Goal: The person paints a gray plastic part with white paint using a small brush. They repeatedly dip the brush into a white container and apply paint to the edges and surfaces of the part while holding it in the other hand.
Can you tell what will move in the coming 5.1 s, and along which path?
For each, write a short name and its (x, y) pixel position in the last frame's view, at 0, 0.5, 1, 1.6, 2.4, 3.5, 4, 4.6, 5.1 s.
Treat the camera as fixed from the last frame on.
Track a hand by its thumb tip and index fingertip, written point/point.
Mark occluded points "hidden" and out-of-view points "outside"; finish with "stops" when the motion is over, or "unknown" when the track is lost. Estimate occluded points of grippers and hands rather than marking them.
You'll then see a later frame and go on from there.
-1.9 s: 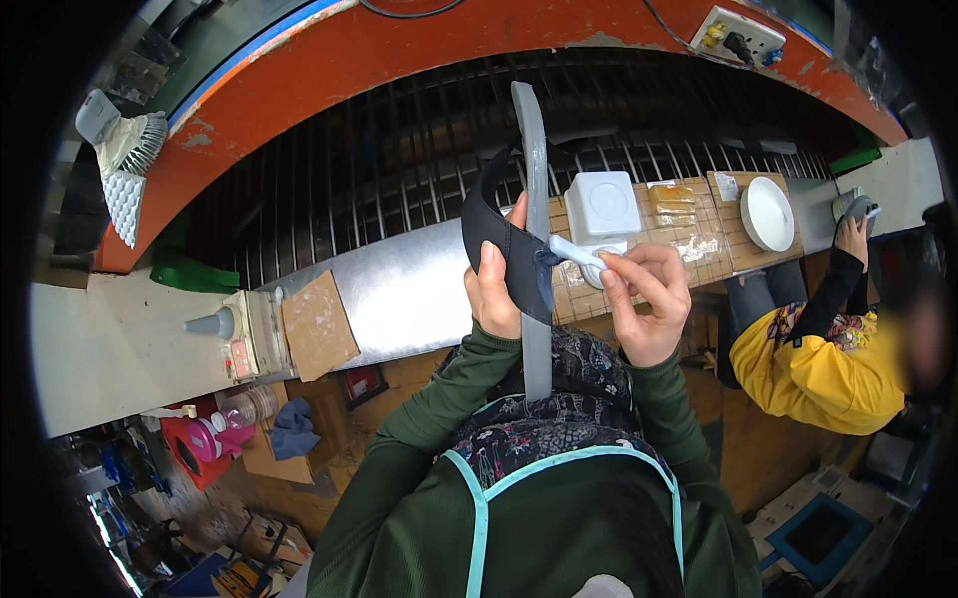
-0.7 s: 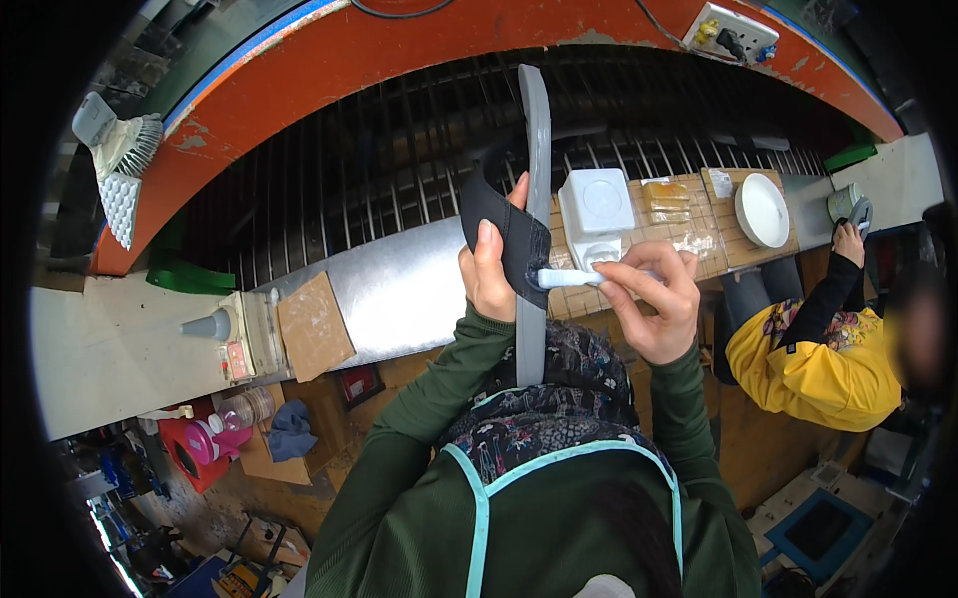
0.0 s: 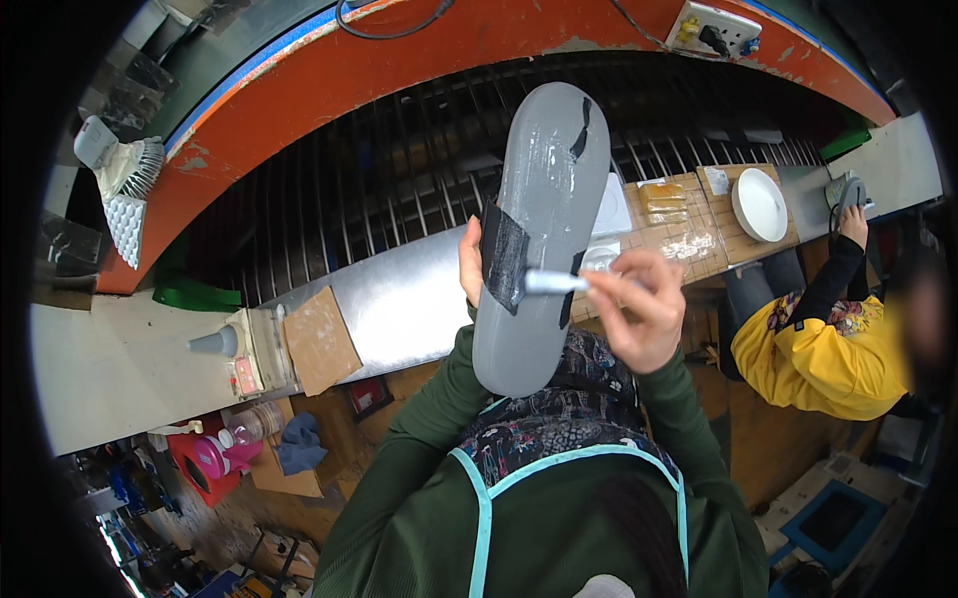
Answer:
gray sandal with black strap: (542, 239) (538, 241) (499, 272) (524, 266) (521, 269) (513, 281) (429, 282) (476, 285) (489, 259)
small white brush: (572, 283) (587, 317) (627, 285) (647, 282) (647, 282) (647, 282) (624, 285) stops
left hand: (466, 217)/(534, 203) (459, 224)/(533, 221) (447, 257)/(487, 229) (490, 279)/(512, 242) (460, 286)/(485, 250) (448, 271)/(479, 249) (404, 302)/(386, 263) (457, 270)/(443, 231) (432, 245)/(456, 208)
right hand: (590, 296)/(589, 272) (608, 320)/(603, 302) (620, 284)/(621, 279) (504, 282)/(601, 183) (533, 215)/(628, 136) (614, 225)/(606, 237) (625, 288)/(638, 272) (629, 285)/(630, 285) (629, 281)/(623, 285)

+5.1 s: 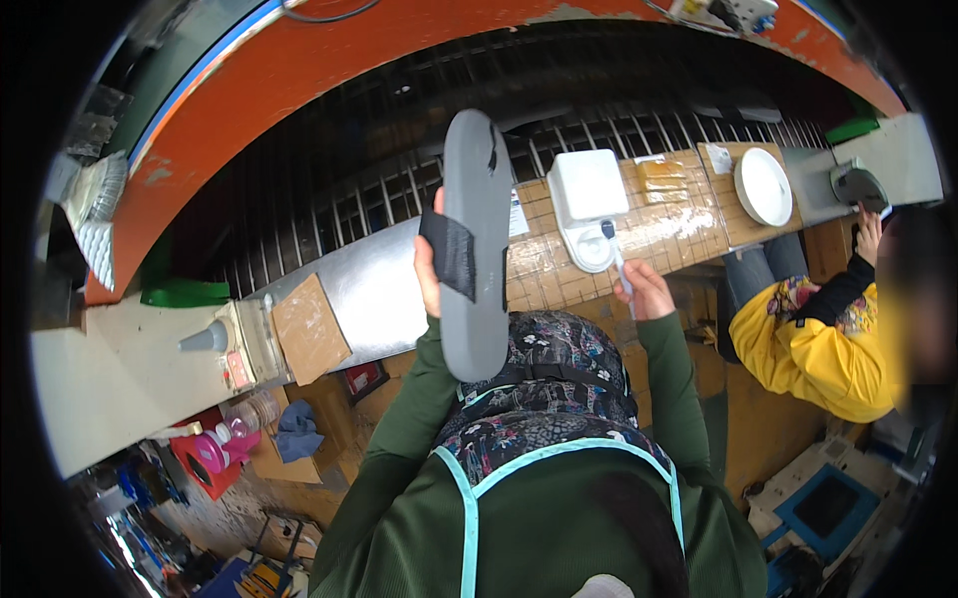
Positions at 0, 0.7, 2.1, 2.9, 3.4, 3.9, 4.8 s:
gray sandal with black strap: (473, 247) (487, 228) (468, 230) (472, 215) (478, 205) (492, 202) (481, 220)
small white brush: (620, 265) (560, 315) (599, 322) (574, 282) (583, 268) (585, 268) (570, 266)
left hand: (411, 234)/(438, 192) (419, 229)/(452, 167) (531, 313)/(422, 183) (528, 327)/(457, 179) (530, 316)/(460, 170) (533, 323)/(483, 171) (523, 335)/(472, 183)
right hand: (625, 265)/(619, 268) (577, 325)/(571, 307) (616, 333)/(611, 317) (608, 299)/(602, 277) (611, 286)/(606, 261) (614, 279)/(609, 256) (606, 271)/(597, 251)

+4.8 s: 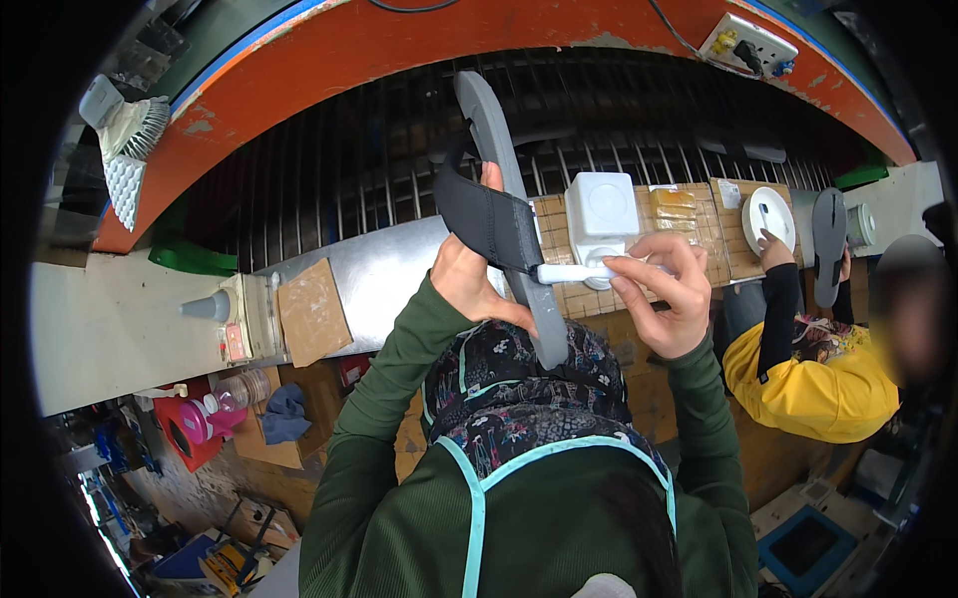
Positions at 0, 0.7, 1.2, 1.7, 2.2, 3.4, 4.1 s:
gray sandal with black strap: (507, 221) (498, 221) (499, 218) (492, 214) (496, 212) (501, 241) (539, 275)
small white brush: (588, 272) (586, 296) (586, 285) (588, 295) (588, 285) (575, 268) (573, 247)
left hand: (533, 337)/(504, 186) (520, 340)/(479, 170) (523, 335)/(477, 164) (524, 306)/(484, 183) (530, 319)/(468, 154) (493, 227)/(487, 195) (520, 249)/(554, 250)
right hand: (619, 282)/(613, 262) (617, 301)/(609, 283) (618, 292)/(611, 273) (615, 303)/(611, 283) (618, 293)/(611, 274) (607, 276)/(602, 254) (601, 253)/(594, 232)

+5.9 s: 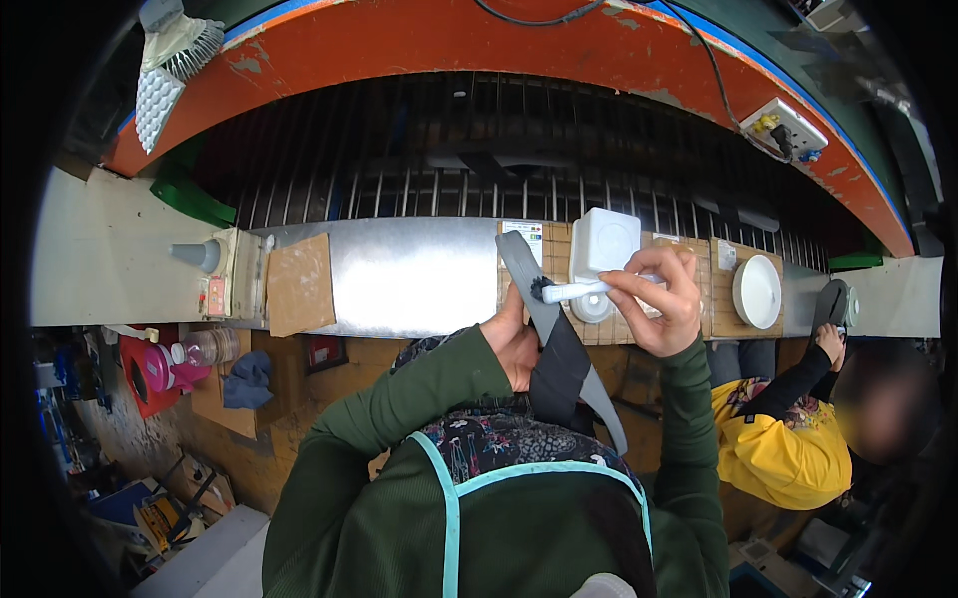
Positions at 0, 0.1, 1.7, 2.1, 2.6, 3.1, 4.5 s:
gray sandal with black strap: (560, 347) (560, 347) (558, 340) (557, 340) (560, 342) (503, 299) (436, 269)
small white brush: (590, 289) (590, 289) (596, 311) (594, 315) (573, 269) (683, 337) (612, 312)
left hand: (516, 266)/(578, 322) (516, 266)/(577, 320) (507, 258)/(574, 314) (503, 253)/(567, 307) (556, 304)/(581, 293) (436, 243)/(487, 240) (402, 257)/(397, 233)
right hand: (613, 291)/(609, 274) (613, 294)/(609, 275) (615, 316)/(612, 299) (615, 317)/(613, 301) (598, 277)/(592, 259) (655, 351)/(656, 319) (613, 313)/(614, 311)

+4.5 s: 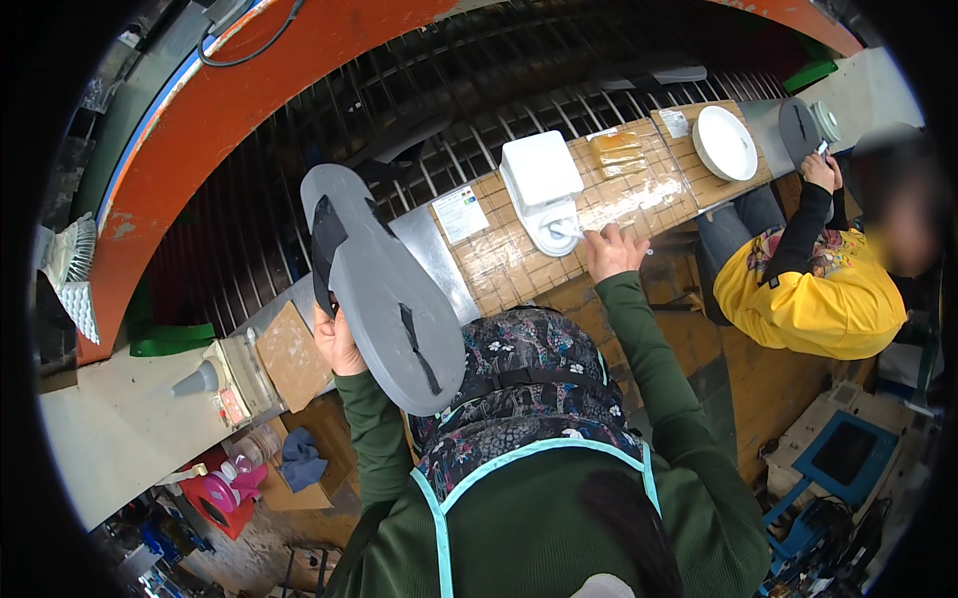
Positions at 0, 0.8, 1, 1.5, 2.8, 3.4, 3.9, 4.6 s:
gray sandal with black strap: (382, 292) (476, 226) (481, 221) (499, 219) (493, 201) (500, 205) (500, 206) (494, 193)
small white brush: (587, 238) (580, 236) (554, 234) (548, 169) (569, 182) (577, 161) (575, 188) (569, 205)
left hand: (344, 299)/(331, 280) (462, 252)/(444, 233) (483, 264)/(458, 227) (498, 275)/(473, 234) (485, 262)/(463, 212) (491, 266)/(472, 217) (489, 262)/(472, 218) (481, 250)/(460, 198)
right hand: (588, 239)/(588, 236) (594, 255)/(595, 233) (568, 249)/(564, 224) (570, 193)/(571, 166) (593, 193)/(585, 165) (605, 175)/(600, 146) (601, 197)/(592, 171) (591, 216)/(585, 190)

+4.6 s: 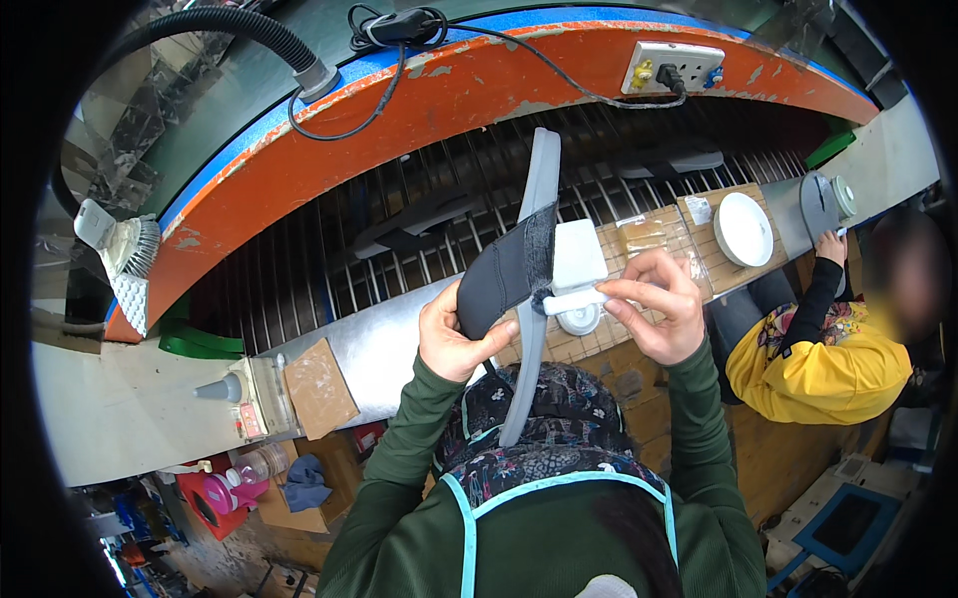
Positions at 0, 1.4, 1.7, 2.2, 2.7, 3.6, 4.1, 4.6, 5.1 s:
gray sandal with black strap: (528, 281) (507, 287) (496, 285) (506, 289) (495, 288) (494, 283) (479, 284) (472, 290) (469, 300)
small white brush: (590, 298) (577, 336) (580, 350) (580, 315) (571, 329) (574, 326) (567, 342) (565, 352) (558, 357)
left hand: (512, 329)/(499, 282) (507, 315)/(478, 279) (510, 324)/(477, 292) (519, 342)/(491, 303) (508, 337)/(477, 301) (509, 324)/(475, 292) (491, 316)/(455, 286) (475, 306)/(446, 288) (468, 301)/(446, 287)
right hand: (607, 308)/(604, 286) (583, 348)/(575, 334) (590, 366)/(585, 351) (591, 327)/(592, 309) (586, 342)/(584, 324) (587, 339)/(587, 322) (583, 355)/(583, 339) (580, 367)/(580, 348) (572, 370)/(572, 351)

